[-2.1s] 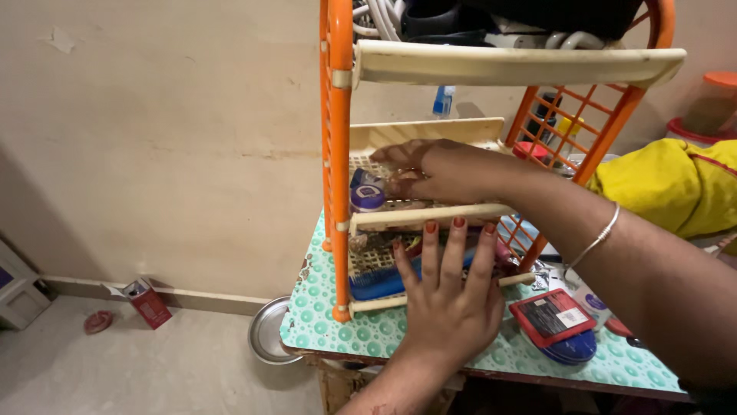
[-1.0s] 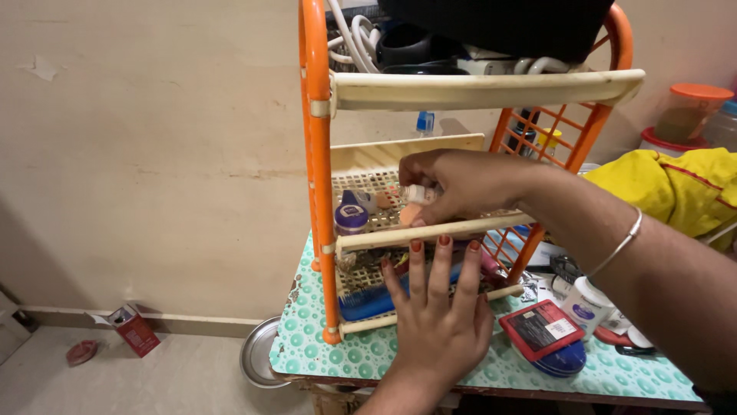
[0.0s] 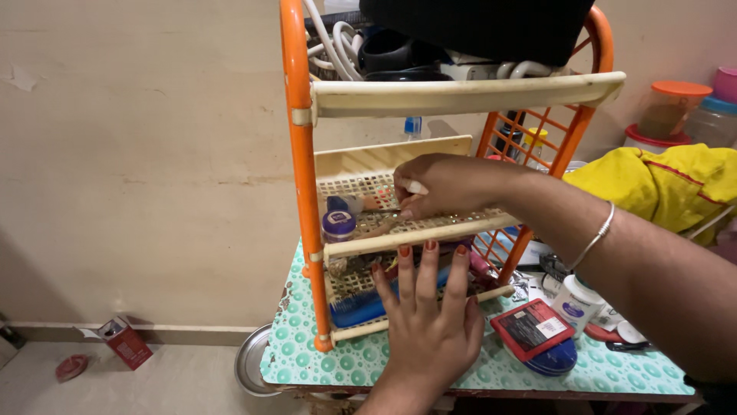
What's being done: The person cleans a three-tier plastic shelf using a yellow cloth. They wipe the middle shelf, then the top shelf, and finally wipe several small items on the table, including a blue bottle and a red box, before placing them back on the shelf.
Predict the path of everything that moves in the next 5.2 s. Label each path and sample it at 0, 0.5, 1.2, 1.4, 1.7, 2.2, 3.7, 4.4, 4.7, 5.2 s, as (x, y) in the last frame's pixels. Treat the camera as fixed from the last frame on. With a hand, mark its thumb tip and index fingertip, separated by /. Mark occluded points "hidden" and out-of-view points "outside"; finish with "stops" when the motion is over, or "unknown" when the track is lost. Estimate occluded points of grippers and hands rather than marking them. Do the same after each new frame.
small white bottle: (417, 188) (411, 186) (593, 209) outside (736, 343) (700, 336) hidden hidden hidden hidden
thin metal tool: (383, 211) (386, 212) (536, 197) (561, 237) (594, 289) (639, 360) stops
small purple-lidded jar: (337, 224) (337, 224) (337, 224) (337, 224) (337, 224) (337, 224) (337, 224) (337, 224) (336, 202) (365, 212)
small dark blue container: (342, 204) (342, 204) (342, 204) (342, 204) (342, 204) (342, 204) (342, 204) (342, 204) (359, 204) (389, 205)
left hand: (468, 297)/(460, 250) (470, 296)/(457, 254) (464, 294)/(450, 255) (475, 300)/(464, 263) (508, 316)/(504, 270) (489, 315)/(482, 274) (330, 206)/(305, 156) (334, 210)/(307, 158) (332, 211)/(307, 159) (326, 209)/(305, 158)
right hand: (405, 218)/(405, 199) (411, 208)/(403, 197) (572, 215)/(564, 194) (710, 271)/(701, 245) (718, 353)/(704, 334) (674, 349)/(677, 311) (446, 201)/(425, 190) (359, 206)/(366, 197) (345, 214)/(322, 197) (366, 229)/(349, 217)

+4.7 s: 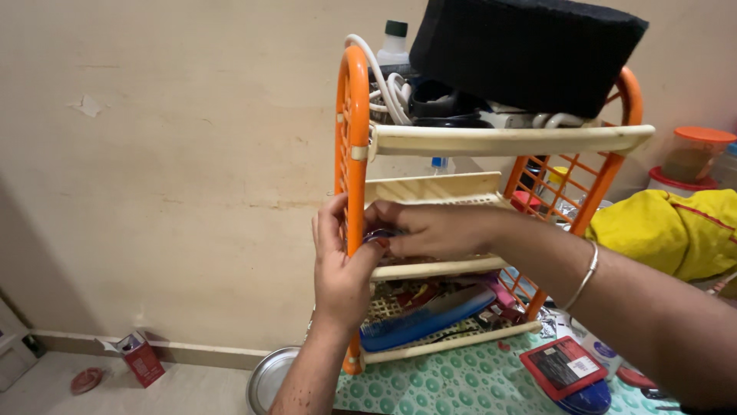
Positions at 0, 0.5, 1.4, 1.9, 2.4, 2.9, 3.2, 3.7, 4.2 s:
small purple-lidded jar: (380, 236) (407, 247) (445, 213) (474, 387) (495, 371) (515, 358) (491, 402) (487, 383) (487, 383)
small dark blue container: (393, 234) (425, 241) hidden hidden hidden (521, 394) stops
right hand: (384, 247)/(361, 229) (404, 262)/(386, 250) (426, 233)/(425, 224) (475, 402)/(465, 387) (478, 412)/(461, 379) (514, 392)/(499, 356) outside/(485, 392) (488, 231)/(480, 221) (415, 248)/(400, 247)

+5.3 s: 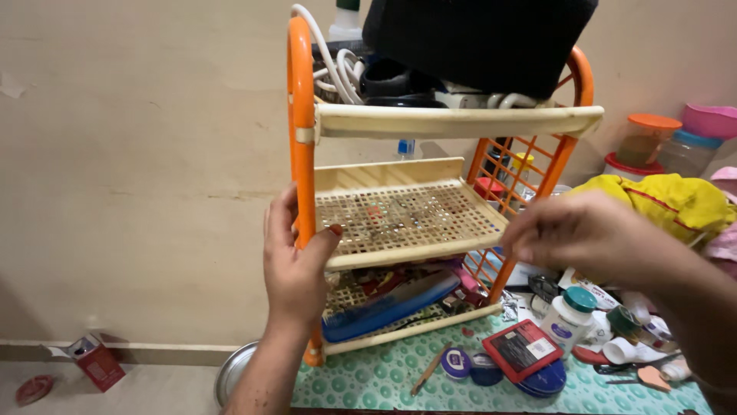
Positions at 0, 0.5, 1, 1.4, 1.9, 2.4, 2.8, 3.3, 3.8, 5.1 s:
dark round coin: hidden (464, 352) (446, 343) stops
left hand: (328, 232)/(306, 183) (329, 232)/(308, 186) (329, 231)/(307, 183) (325, 225)/(300, 185) (307, 270)/(261, 256) (356, 330)/(313, 324) (363, 332)/(319, 322) outside unknown
right hand: (516, 256)/(506, 249) (478, 349)/(462, 334) (550, 328)/(549, 323) (594, 362)/(592, 368) (592, 357)/(598, 359) (581, 384)/(586, 379) (606, 391)/(609, 393) (532, 330)/(536, 332) outside outside

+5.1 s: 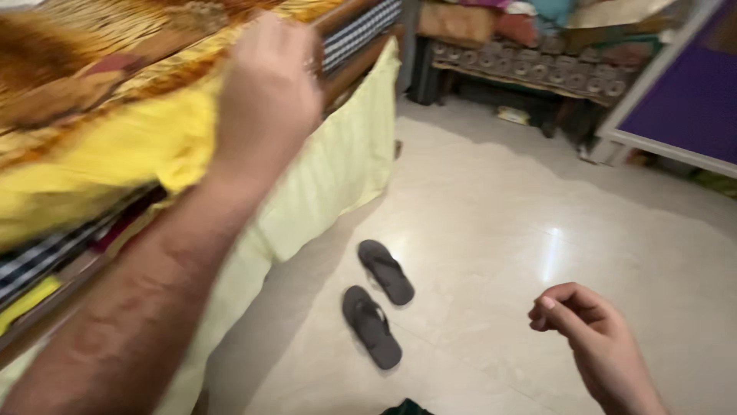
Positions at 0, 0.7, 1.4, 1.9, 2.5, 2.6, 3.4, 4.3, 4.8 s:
yellow cleaning cloth: (184, 156) outside hidden outside hidden hidden hidden hidden hidden
left hand: (300, 69)/(309, 56) outside unknown
right hand: (549, 301)/(540, 309) outside unknown

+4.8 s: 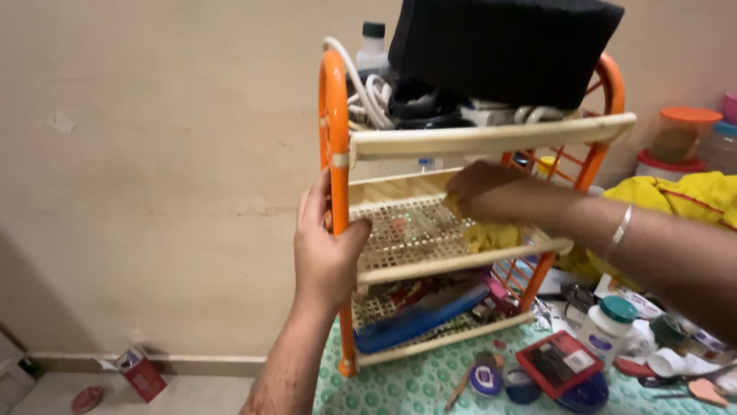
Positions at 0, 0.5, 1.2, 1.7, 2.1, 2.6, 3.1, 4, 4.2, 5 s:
yellow cleaning cloth: (486, 232) (412, 233) (476, 220) (445, 209) (491, 220) (441, 201) (409, 198) (377, 247) (385, 240) (367, 229)
left hand: (363, 223)/(334, 168) (360, 218)/(328, 167) (361, 214)/(327, 164) (359, 220)/(326, 170) (359, 218)/(325, 170) (359, 218)/(325, 168) (360, 209)/(323, 169) stops
right hand: (456, 210)/(450, 205) (426, 236)/(401, 236) (428, 197)/(429, 200) (438, 204)/(444, 209) (455, 208)/(464, 214) (438, 207)/(433, 205) (422, 206)/(410, 202) (380, 259)/(358, 232) (397, 245)/(369, 223) (361, 232)/(353, 214)

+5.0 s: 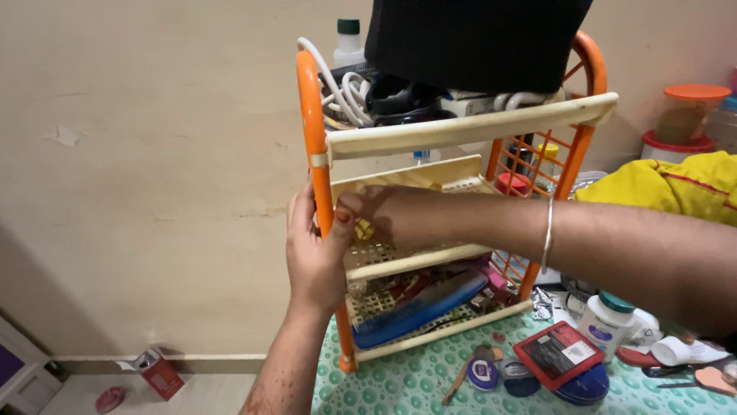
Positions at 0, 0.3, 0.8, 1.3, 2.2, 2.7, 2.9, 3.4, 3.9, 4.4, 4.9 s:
yellow cleaning cloth: (365, 229) (418, 182) (399, 212) (376, 249) (374, 229) (386, 247) (398, 247) (390, 250) (504, 207) (489, 235) (487, 233)
left hand: (348, 211)/(324, 171) (346, 211)/(328, 174) (345, 208)/(322, 168) (351, 209)/(320, 170) (356, 209)/(323, 169) (355, 208)/(320, 172) (364, 210)/(325, 173) (355, 208)/(324, 178) (362, 206)/(328, 174) (355, 209)/(326, 176) (355, 218)/(332, 183)
right hand: (359, 233)/(351, 215) (359, 221)/(341, 202) (373, 232)/(352, 217) (386, 246)/(360, 237) (382, 238)/(364, 215) (395, 262)/(376, 263) (425, 259)/(403, 257) (395, 265)/(366, 248) (521, 244)/(513, 229) (442, 275)/(431, 266) (486, 265)/(475, 265)

